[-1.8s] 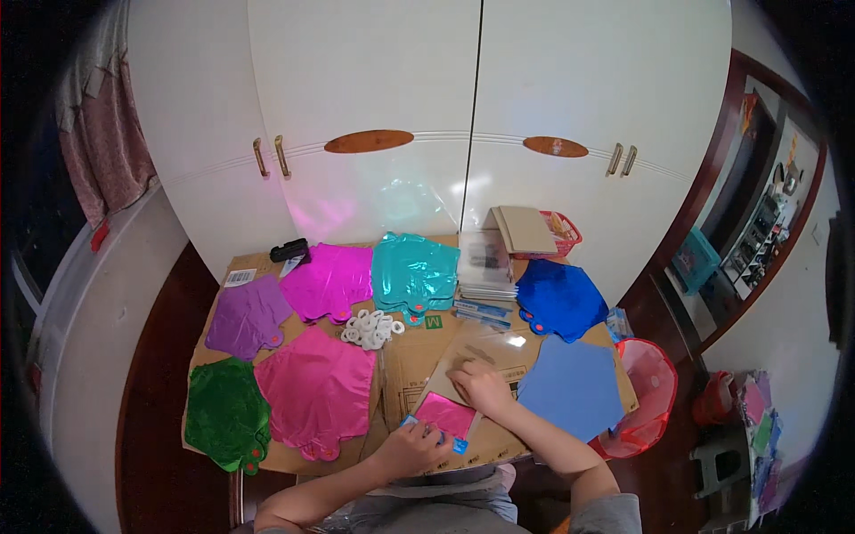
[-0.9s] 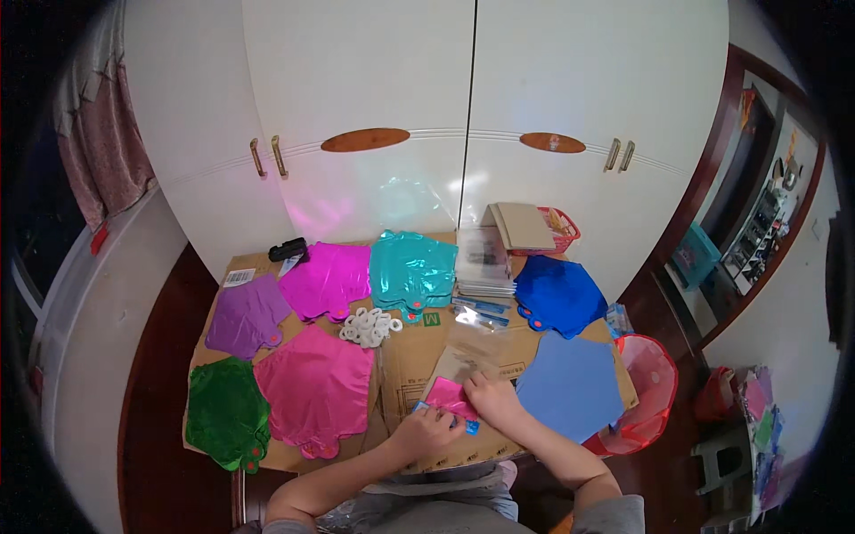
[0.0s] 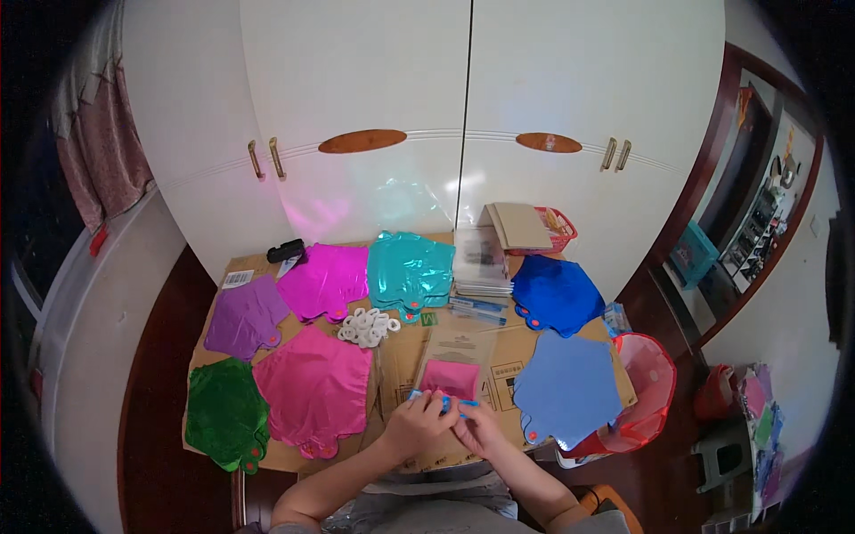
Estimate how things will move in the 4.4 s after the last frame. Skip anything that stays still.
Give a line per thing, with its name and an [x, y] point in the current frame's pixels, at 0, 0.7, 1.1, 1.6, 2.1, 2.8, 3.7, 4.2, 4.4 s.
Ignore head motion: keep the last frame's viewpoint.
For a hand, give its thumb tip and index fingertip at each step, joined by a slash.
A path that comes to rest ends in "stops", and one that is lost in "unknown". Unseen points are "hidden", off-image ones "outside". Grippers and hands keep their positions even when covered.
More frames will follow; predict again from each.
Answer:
folded pink and blue foil balloons: [450, 379] [447, 382] [423, 386] [422, 392] [424, 394] [425, 393] [438, 392] [438, 393] [439, 405]
cardboard insert with blue label: [453, 367] [448, 369] [418, 373] [418, 376] [422, 378] [423, 378] [436, 378] [436, 378] [434, 391]
clear plastic bag: [458, 348] [449, 349] [411, 352] [412, 356] [420, 356] [420, 355] [434, 356] [430, 356] [427, 352]
left hand: [446, 416]/[452, 402] [414, 405]/[419, 404] [411, 405]/[414, 400] [407, 411]/[410, 403] [410, 416]/[413, 406] [411, 416]/[412, 410] [422, 417]/[423, 396] [431, 428]/[434, 420] [432, 444]/[435, 437]
right hand: [461, 401]/[454, 398] [466, 410]/[457, 401] [460, 402]/[465, 387] [458, 410]/[467, 402] [458, 412]/[464, 407] [461, 410]/[467, 404] [450, 374]/[441, 355] [442, 363]/[434, 344] [437, 353]/[432, 334]

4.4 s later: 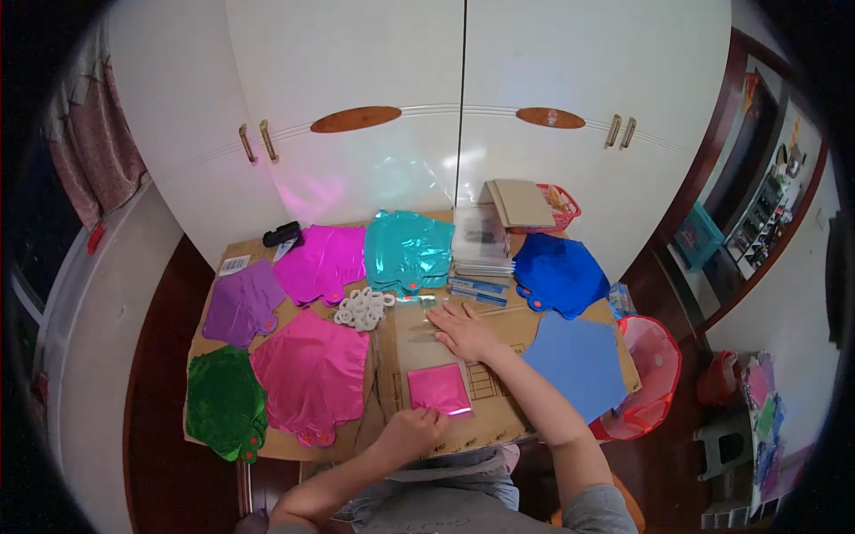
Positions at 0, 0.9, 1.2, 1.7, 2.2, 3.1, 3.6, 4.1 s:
folded pink and blue foil balloons: [438, 388] [445, 371] [453, 392] [456, 408] [455, 407] [446, 397] [457, 409] [450, 409]
cardboard insert with blue label: [433, 375] [423, 369] [421, 353] [416, 358] stops
left hand: [432, 429]/[434, 423] [430, 420]/[432, 408] [416, 378]/[417, 370] [435, 430]/[434, 416] [436, 401]/[425, 388] [458, 437]/[454, 392] [444, 448]/[455, 424] [439, 441]/[446, 425]
right hand: [437, 334]/[432, 315] [453, 367]/[454, 357] [478, 410]/[473, 406] [471, 440]/[467, 413] [470, 437]/[469, 412] [473, 423]/[476, 393] [492, 424]/[477, 412] [452, 431]/[448, 403]

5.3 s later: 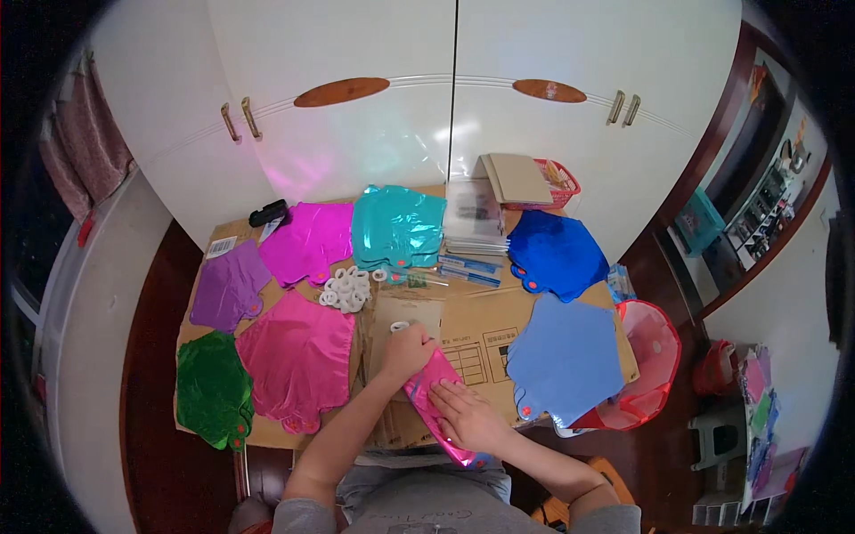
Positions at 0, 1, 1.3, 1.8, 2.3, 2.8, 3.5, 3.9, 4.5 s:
folded pink and blue foil balloons: [440, 398] [442, 395] [440, 378] [438, 372] [442, 384] [444, 387] [457, 404] [457, 404] [461, 410]
left hand: [435, 341]/[424, 342] [430, 395]/[420, 385] [419, 367]/[412, 356] [423, 370]/[408, 359] [423, 377]/[417, 366] [417, 381]/[420, 370] [425, 395]/[432, 378] [424, 399]/[430, 380] [434, 435]/[437, 400]
right hand: [442, 420]/[433, 393] [442, 419]/[433, 391] [432, 391]/[426, 366] [444, 400]/[437, 378] [445, 399]/[440, 378] [445, 401]/[440, 379] [471, 376]/[458, 370] [478, 387]/[460, 378] [486, 401]/[471, 388]

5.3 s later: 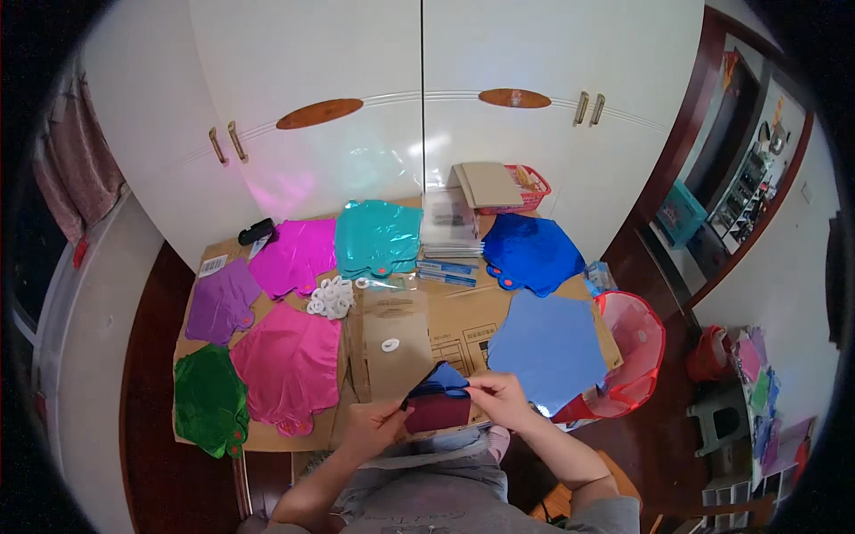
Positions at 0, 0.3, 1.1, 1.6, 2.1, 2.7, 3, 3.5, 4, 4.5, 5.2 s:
folded pink and blue foil balloons: [437, 400] [434, 401] [433, 404] [434, 392] [438, 388] [438, 396] [435, 396] [433, 397] [437, 411] [408, 377] [404, 381]
cardboard insert with blue label: [398, 360] [398, 360] [398, 360] [398, 360] [398, 360] [398, 360] [398, 360] [398, 360] [384, 361] [375, 361] [379, 371]
small white ribbon coil: [390, 344] [390, 344] [390, 344] [390, 344] [390, 344] [390, 344] [390, 344] [390, 344] [364, 341] [347, 353] [355, 353]
left hand: [410, 411]/[409, 403] [408, 409]/[405, 402] [406, 406]/[410, 405] [411, 379]/[412, 379] [410, 377]/[409, 373] [408, 401]/[409, 394] [404, 399]/[409, 388] [402, 401]/[411, 381] [391, 420]/[389, 406] [379, 418]/[383, 409] [414, 435]/[405, 410]
right hand: [461, 392]/[457, 385] [462, 383]/[460, 381] [456, 391]/[452, 391] [454, 363]/[452, 363] [455, 358]/[453, 352] [452, 377]/[447, 363] [452, 387]/[446, 373] [455, 403]/[446, 379] [448, 435]/[440, 400] [413, 378]/[409, 371] [409, 388]/[406, 379]

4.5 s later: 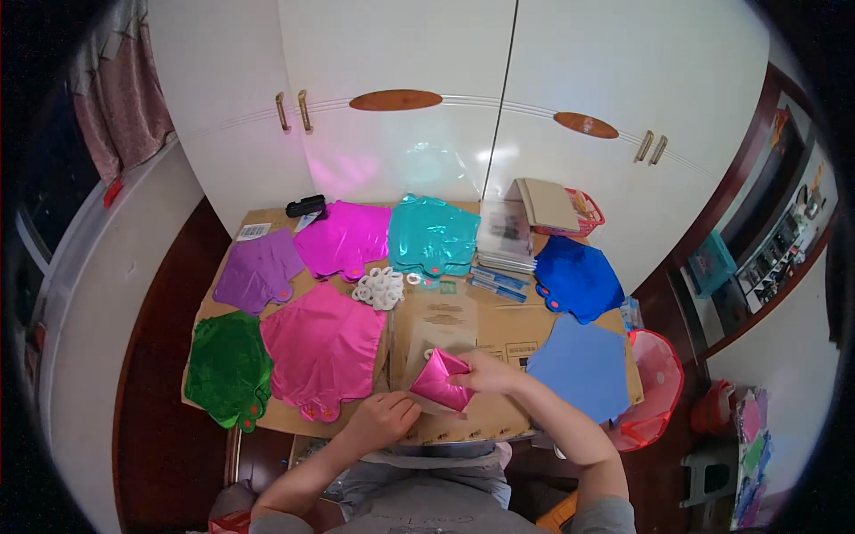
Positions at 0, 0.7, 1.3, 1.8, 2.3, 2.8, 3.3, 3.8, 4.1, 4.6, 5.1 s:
cardboard insert with blue label: [438, 363] [438, 376] [438, 373] [437, 373] [436, 372] [436, 370] [439, 368] [439, 373] [439, 377] stops
left hand: [408, 417]/[414, 408] [437, 438]/[435, 413] [442, 436]/[442, 408] [441, 435]/[441, 409] [436, 428]/[438, 406] [437, 419]/[441, 403] [440, 412]/[442, 400] [441, 421]/[442, 408] [441, 425]/[442, 413] stops
right hand: [449, 383]/[445, 374] [440, 391]/[438, 381] [439, 373]/[429, 358] [435, 374]/[433, 364] [428, 360]/[426, 346] [413, 363]/[401, 335] [460, 361]/[457, 348] [459, 364]/[458, 357] [455, 371]/[457, 357] [459, 370]/[461, 364] [459, 365]/[455, 361]

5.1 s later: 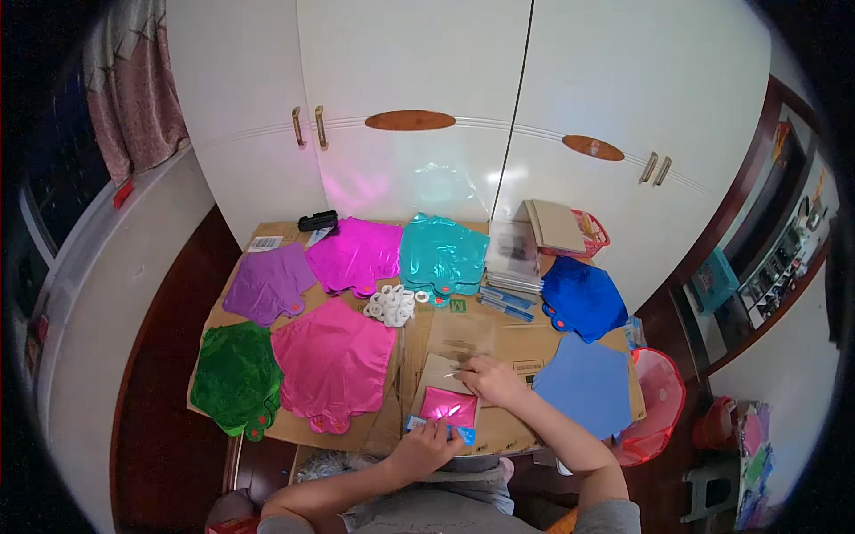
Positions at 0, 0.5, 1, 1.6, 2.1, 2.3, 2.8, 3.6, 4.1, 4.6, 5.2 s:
folded pink and blue foil balloons: [449, 407] [447, 408] [449, 394] [442, 374] [458, 370] [458, 364] [454, 372] [445, 384] [446, 386] [444, 378] [445, 376]
cardboard insert with blue label: [449, 396] [449, 396] [451, 384] [452, 363] [460, 359] [460, 355] [453, 359] [443, 368] [445, 370] [442, 363] [444, 361]
clear plastic bag: [461, 340] [460, 348] [462, 346] [459, 342] [463, 342] [463, 338] [452, 339] [441, 348] stops
left hand: [446, 442]/[451, 431] [444, 442]/[448, 431] [449, 430]/[450, 419] [451, 412]/[452, 406] [453, 410]/[460, 396] [451, 406]/[458, 393] [426, 393]/[427, 395] [431, 404]/[430, 397] [433, 407]/[431, 398] [430, 402]/[427, 393] [428, 399]/[426, 396]
right hand: [467, 381]/[463, 377] [467, 384]/[458, 373] [466, 386]/[464, 380] [449, 383]/[444, 376] [480, 395]/[470, 381] [476, 395]/[466, 382] [481, 401]/[471, 389] [481, 412]/[466, 408] [482, 414]/[470, 413] [485, 404]/[473, 399] [476, 406]/[473, 402]

